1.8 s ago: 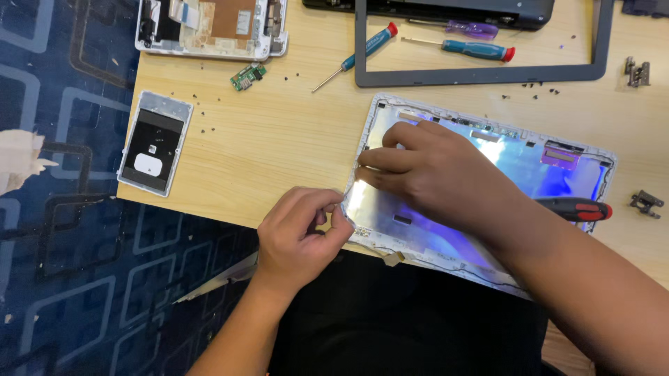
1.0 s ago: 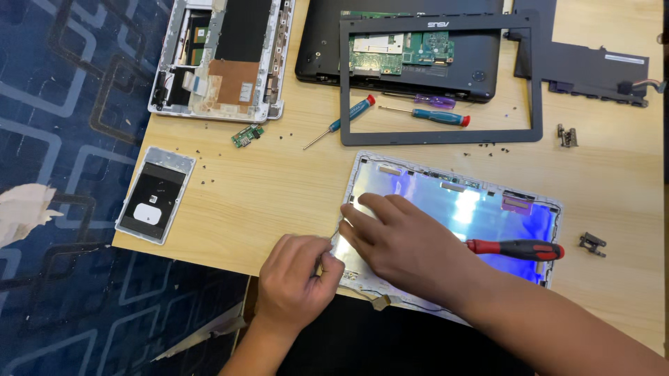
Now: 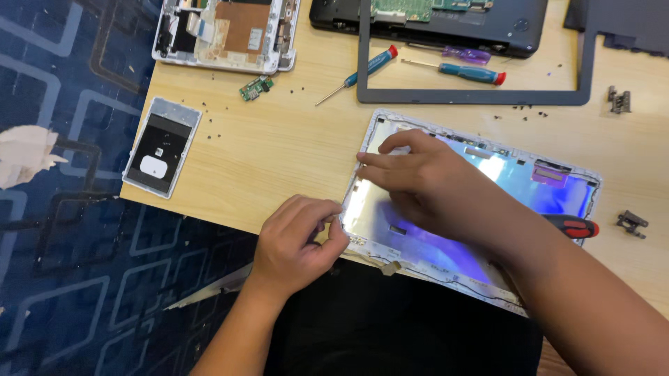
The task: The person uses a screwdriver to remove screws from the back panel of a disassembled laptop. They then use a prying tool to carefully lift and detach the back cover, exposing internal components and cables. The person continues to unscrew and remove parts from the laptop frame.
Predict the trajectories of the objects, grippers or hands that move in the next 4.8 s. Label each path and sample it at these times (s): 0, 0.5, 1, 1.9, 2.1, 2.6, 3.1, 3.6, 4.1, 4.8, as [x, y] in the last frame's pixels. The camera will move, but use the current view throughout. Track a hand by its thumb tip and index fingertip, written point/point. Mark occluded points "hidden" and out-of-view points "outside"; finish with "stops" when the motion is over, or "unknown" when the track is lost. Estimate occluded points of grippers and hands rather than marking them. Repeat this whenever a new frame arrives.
thin white antenna wire: [342, 211] [342, 202] [347, 196] [347, 196] [347, 196] [346, 197] [347, 197] [350, 194] [350, 196] [343, 203]
left hand: [331, 217]/[339, 213] [337, 209]/[340, 206] [344, 201]/[345, 192] [334, 203]/[346, 199] [335, 206]/[347, 199] [331, 208]/[345, 199] [338, 214]/[347, 202] [350, 237]/[346, 195] [340, 218]/[347, 198] [338, 217]/[339, 208]
right hand: [397, 186]/[357, 175] [386, 195]/[354, 187] [378, 184]/[355, 179] [360, 165]/[365, 170] [364, 171]/[365, 171] [356, 181]/[357, 153] [357, 179]/[366, 155] [356, 189]/[357, 159] [366, 181]/[355, 168] [359, 170]/[355, 171]

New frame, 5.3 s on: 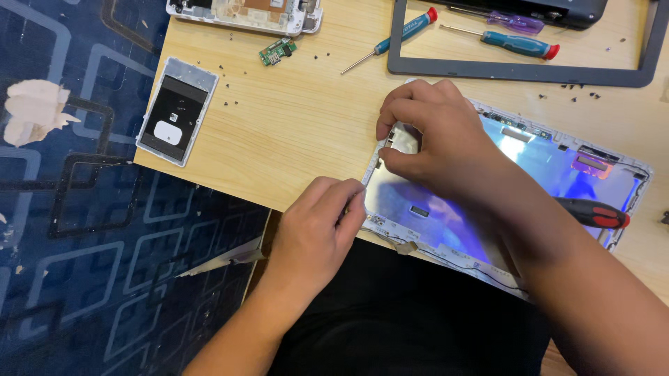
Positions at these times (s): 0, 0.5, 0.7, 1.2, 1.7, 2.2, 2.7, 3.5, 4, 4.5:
teal precision screwdriver with red cap: [400, 35] [400, 35] [400, 35] [400, 35] [400, 35] [400, 35] [400, 35] [364, 54] [462, 34] [470, 50]
thin white antenna wire: [366, 184] [356, 171] [359, 171] [363, 182] [367, 188] [366, 190] [366, 185] stops
left hand: [360, 198]/[362, 189] [344, 187]/[348, 186] [347, 183]/[347, 185] [353, 197]/[355, 197] [366, 206]/[366, 197] [361, 206]/[361, 205] [356, 196]/[358, 202] [354, 197]/[359, 200] [355, 193]/[359, 199] [356, 192]/[359, 198]
right hand: [387, 154]/[383, 141] [385, 155]/[384, 132] [385, 153]/[385, 133] [382, 159]/[380, 133] [381, 166]/[373, 137] [385, 170]/[371, 120] [447, 78]/[442, 72] [373, 33]/[365, 39] [454, 25]/[452, 28] [535, 51]/[537, 28]

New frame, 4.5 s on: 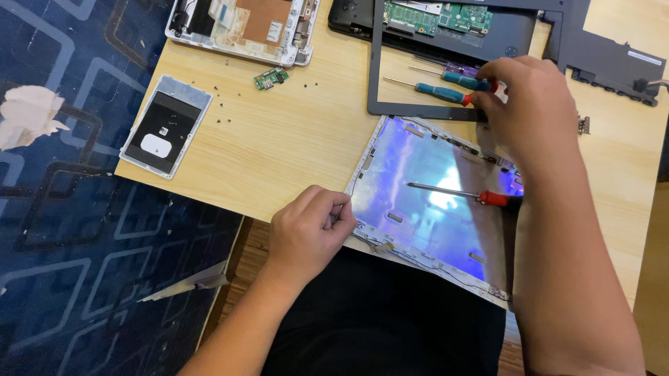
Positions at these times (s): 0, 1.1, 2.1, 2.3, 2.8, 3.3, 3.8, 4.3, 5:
teal precision screwdriver with red cap: [462, 79] [405, 128] [396, 123] [396, 123] [397, 121] [388, 133] [391, 146] [393, 138] [394, 139]
left hand: [341, 204]/[344, 208] [342, 196]/[344, 202] [343, 198]/[345, 205] [343, 198]/[345, 205] [342, 198]/[345, 204] [344, 197]/[347, 202] [341, 199]/[353, 188] [341, 198]/[355, 185] [334, 197]/[342, 183]
right hand: [481, 94]/[481, 77] [420, 100]/[414, 111] [378, 132]/[400, 116] [378, 134]/[399, 115] [378, 132]/[401, 115] [367, 148]/[388, 120] [369, 160]/[392, 135] [369, 151]/[395, 127] [373, 152]/[396, 129]

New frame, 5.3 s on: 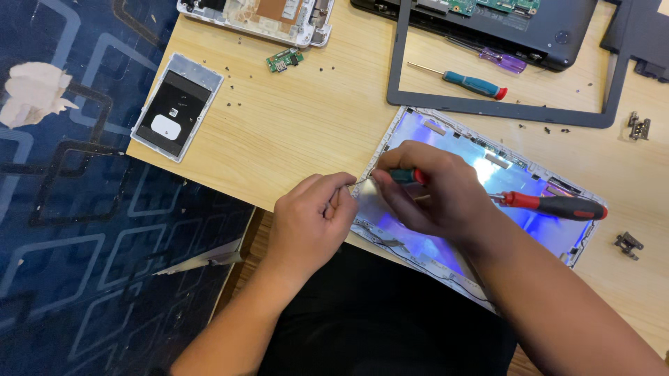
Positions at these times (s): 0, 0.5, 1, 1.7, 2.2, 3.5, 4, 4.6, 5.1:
teal precision screwdriver with red cap: [399, 175] [413, 152] [411, 132] [410, 127] [415, 138] [407, 149] [400, 153] [405, 151] [404, 160]
thin white antenna wire: [355, 183] [356, 183] [354, 187] [362, 181] [358, 186] [352, 199] stops
left hand: [341, 188]/[353, 182] [343, 191]/[356, 179] [353, 192]/[355, 178] [357, 190]/[358, 181] [348, 198]/[355, 182] [341, 209]/[352, 202] stops
right hand: [376, 176]/[381, 174] [380, 155]/[411, 140] [383, 141]/[417, 121] [375, 142]/[421, 119] [379, 149]/[426, 128] [374, 161]/[415, 140] [365, 170]/[404, 143] [367, 169]/[410, 143] [366, 173]/[405, 153]

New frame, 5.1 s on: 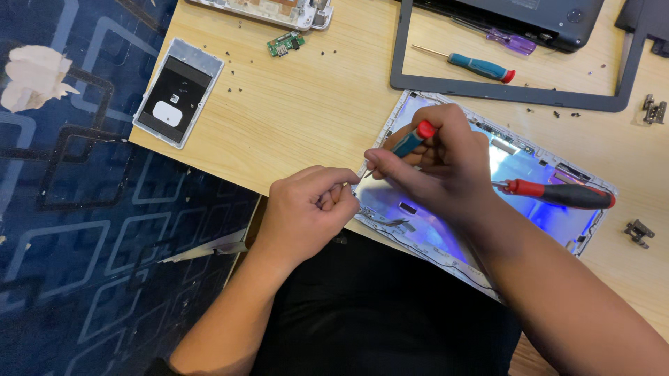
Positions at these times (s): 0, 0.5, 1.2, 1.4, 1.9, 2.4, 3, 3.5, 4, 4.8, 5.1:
teal precision screwdriver with red cap: [406, 145] [405, 139] [384, 175] [388, 168] [383, 172] [381, 170] [380, 170] [386, 160] [378, 166] [378, 175] [387, 170]
thin white antenna wire: [355, 184] [355, 184] [355, 178] [353, 180] [352, 182] [351, 183] [353, 201] [353, 202] [353, 201] [344, 199] [343, 199]
left hand: [343, 194]/[357, 186] [343, 193]/[357, 187] [354, 190]/[353, 175] [354, 188]/[352, 181] [349, 183]/[344, 188] [348, 185]/[344, 191] [348, 209]/[353, 210] [353, 215]/[355, 212] [353, 215]/[356, 210] [334, 202]/[331, 197] [332, 201]/[330, 197]
right hand: [368, 159]/[407, 138] [366, 159]/[412, 129] [367, 184]/[374, 164] [365, 176]/[377, 161] [368, 177]/[375, 162] [362, 174]/[371, 159] [360, 170]/[370, 160] [374, 169]/[406, 147] [360, 172]/[385, 155] [360, 174]/[385, 170] [369, 174]/[404, 155]

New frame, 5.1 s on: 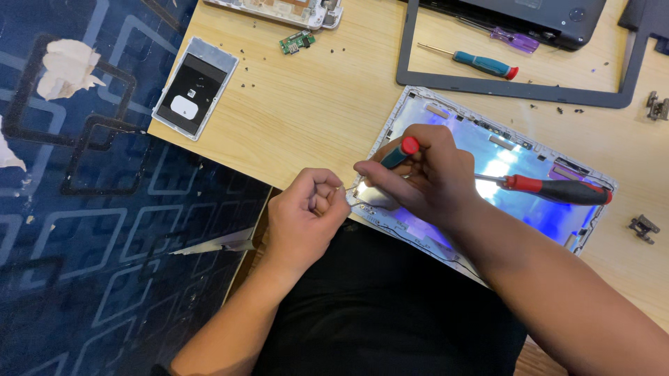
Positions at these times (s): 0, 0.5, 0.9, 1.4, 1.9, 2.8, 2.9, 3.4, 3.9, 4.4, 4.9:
teal precision screwdriver with red cap: [391, 160] [380, 165] [446, 161] [415, 200] [436, 200] [411, 212] [408, 214] [404, 208] [399, 206] [406, 206] [406, 210]
thin white antenna wire: [348, 189] [345, 189] [344, 188] [343, 189] [341, 197] stops
left hand: [338, 191]/[335, 187] [336, 189]/[348, 182] [335, 193]/[348, 182] [333, 190]/[333, 181] [338, 197]/[332, 191] [338, 210]/[346, 204] [339, 210]/[345, 204] [340, 210]/[344, 206] [341, 211]/[343, 205] [344, 211]/[345, 196] [343, 209]/[345, 197]
right hand: [373, 164]/[408, 145] [356, 177]/[368, 153] [413, 177]/[446, 151] [397, 196]/[421, 193] [420, 188]/[445, 188] [390, 211]/[414, 205] [388, 211]/[412, 205] [384, 207]/[407, 201] [380, 206]/[403, 199] [384, 205]/[408, 199] [385, 209]/[408, 205]

